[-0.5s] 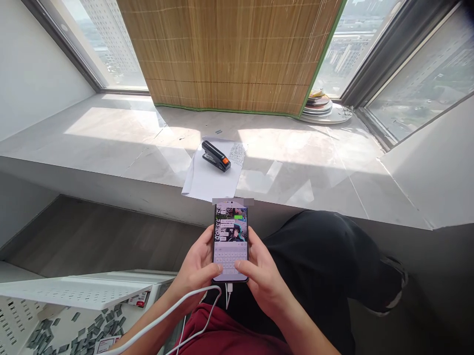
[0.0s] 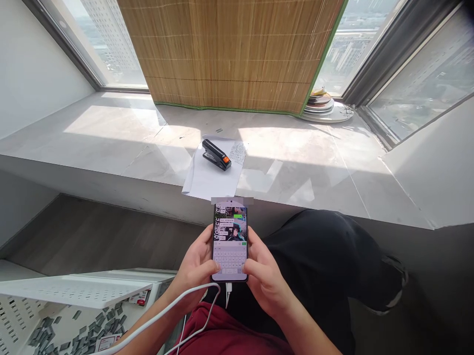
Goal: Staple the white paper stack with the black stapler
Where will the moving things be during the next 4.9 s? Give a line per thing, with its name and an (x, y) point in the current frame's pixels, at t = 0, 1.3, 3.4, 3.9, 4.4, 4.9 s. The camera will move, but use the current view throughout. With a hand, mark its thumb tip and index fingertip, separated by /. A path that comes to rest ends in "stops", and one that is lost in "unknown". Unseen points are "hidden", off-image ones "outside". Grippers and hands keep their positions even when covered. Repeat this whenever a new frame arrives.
left hand: (228, 263)/(229, 223) (216, 247)/(222, 222) unknown
right hand: (239, 268)/(231, 228) (235, 238)/(226, 225) (213, 160)/(213, 153) (214, 162)/(215, 155) (213, 162)/(216, 156) (222, 162)/(225, 155)

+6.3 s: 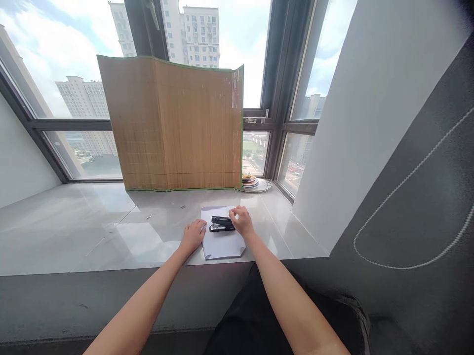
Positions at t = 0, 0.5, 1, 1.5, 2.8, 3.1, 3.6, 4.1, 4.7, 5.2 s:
black stapler with orange button: (222, 224) (223, 223) (220, 222) (204, 224) (223, 226) (226, 226) (223, 227) stops
left hand: (203, 228)/(208, 225) (198, 222)/(204, 223) (196, 220)/(202, 221) (178, 224)/(187, 216) (205, 224)/(206, 216) (203, 221)/(205, 220) (186, 207)/(186, 209) (188, 214)/(189, 213) (198, 221)/(198, 217) (208, 226)/(208, 225)
right hand: (229, 214)/(228, 215) (236, 218)/(237, 227) (223, 227)/(221, 217) (209, 227)/(203, 227) (205, 229)/(201, 227) (205, 226)/(200, 224) (253, 211)/(249, 211) (256, 205)/(255, 206) (237, 202)/(237, 211) (217, 229)/(218, 222)

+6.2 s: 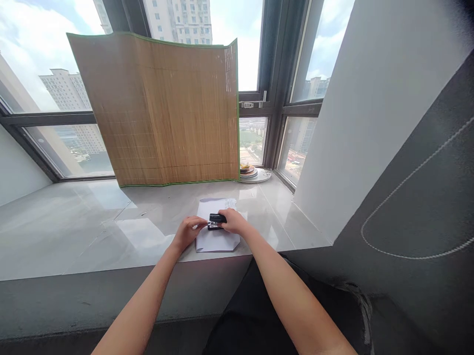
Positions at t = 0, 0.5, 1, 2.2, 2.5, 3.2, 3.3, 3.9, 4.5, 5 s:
black stapler with orange button: (218, 221) (218, 221) (218, 221) (224, 219) (226, 219) (234, 212) (245, 207) (246, 211) (241, 212) (241, 212)
left hand: (205, 223)/(208, 225) (200, 219)/(203, 221) (204, 222)/(207, 223) (207, 225)/(210, 226) (207, 227)/(209, 229) (203, 219)/(203, 215) (203, 220)/(204, 212) (209, 226)/(205, 221) (226, 236)/(237, 224) (230, 238)/(240, 224)
right hand: (219, 225)/(219, 221) (220, 225)/(220, 221) (220, 225)/(220, 221) (225, 221)/(223, 216) (226, 223)/(222, 216) (231, 216)/(227, 207) (244, 210)/(240, 201) (246, 216)/(237, 208) (236, 208)/(234, 208) (236, 207)/(233, 208)

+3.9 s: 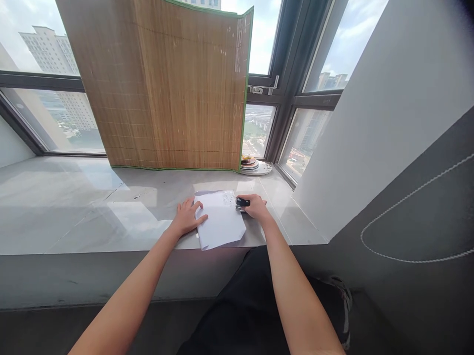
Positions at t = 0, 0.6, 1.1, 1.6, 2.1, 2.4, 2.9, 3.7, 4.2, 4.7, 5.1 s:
black stapler with orange button: (244, 203) (239, 203) (239, 203) (238, 203) (238, 205) (245, 205) (252, 199) (229, 197) (253, 197) (255, 203) (213, 205)
white paper stack: (220, 220) (218, 221) (220, 223) (220, 224) (220, 224) (220, 224) (220, 224) (239, 219) (259, 219) (259, 220) (216, 224)
left hand: (205, 215)/(201, 210) (222, 226)/(234, 215) (226, 228)/(237, 215) (226, 229)/(236, 217) (227, 228)/(236, 216) (227, 228)/(236, 217) (227, 228)/(236, 217) (168, 204)/(158, 203) (168, 204)/(158, 205) (166, 204)/(158, 204) (145, 211)/(146, 203)
right hand: (243, 208)/(236, 199) (235, 199)/(233, 199) (235, 198)/(231, 199) (233, 200)/(230, 201) (232, 202)/(229, 203) (230, 205)/(228, 205) (256, 204)/(252, 197) (233, 205)/(230, 199) (252, 201)/(252, 195) (253, 195)/(248, 188) (214, 196)/(212, 188)

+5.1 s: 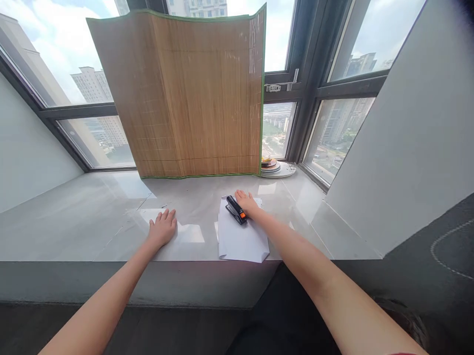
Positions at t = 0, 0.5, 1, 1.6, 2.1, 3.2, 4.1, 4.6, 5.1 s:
black stapler with orange button: (236, 210) (200, 209) (198, 210) (221, 209) (232, 209) (242, 214) (240, 212) (223, 223) (241, 210)
white paper stack: (241, 230) (202, 230) (200, 228) (227, 228) (241, 229) (245, 228) stops
left hand: (173, 218)/(173, 210) (174, 217)/(175, 211) (174, 217)/(175, 210) (173, 217)/(173, 210) (219, 220)/(223, 211) (222, 224)/(223, 212) (218, 213)/(219, 208) (197, 208)/(207, 207) (207, 218)/(210, 216)
right hand: (237, 201)/(234, 192) (206, 199)/(203, 190) (223, 207)/(216, 209) (227, 219)/(223, 209) (239, 214)/(237, 208) (252, 217)/(255, 213) (246, 218)/(244, 212) (224, 229)/(218, 229) (244, 215)/(244, 210)

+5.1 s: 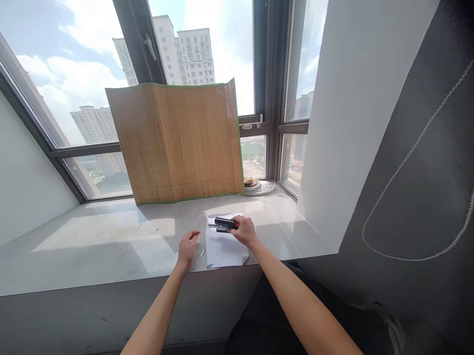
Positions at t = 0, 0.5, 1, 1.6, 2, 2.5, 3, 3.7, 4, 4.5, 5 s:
black stapler with orange button: (226, 225) (226, 232) (227, 232) (235, 230) (235, 230) (235, 230) (235, 230) (232, 230) stops
silver strip of staples: (202, 252) (198, 247) (212, 234) hidden hidden hidden hidden hidden hidden hidden hidden
left hand: (197, 235)/(200, 233) (197, 247)/(200, 246) (214, 231)/(211, 230) (218, 239)/(217, 231) (225, 243)/(222, 232) (218, 230)/(217, 221) (201, 217)/(204, 217) (205, 224)/(210, 222) (203, 223)/(206, 220) (207, 226)/(212, 220) (214, 230)/(214, 228)
right hand: (229, 229)/(229, 225) (231, 237)/(230, 231) (218, 234)/(218, 230) (258, 213)/(254, 216) (262, 215)/(264, 211) (261, 217)/(257, 217) (258, 221)/(253, 219) (235, 217)/(235, 222) (238, 217)/(240, 223) (231, 232)/(231, 228) (232, 232)/(232, 229)

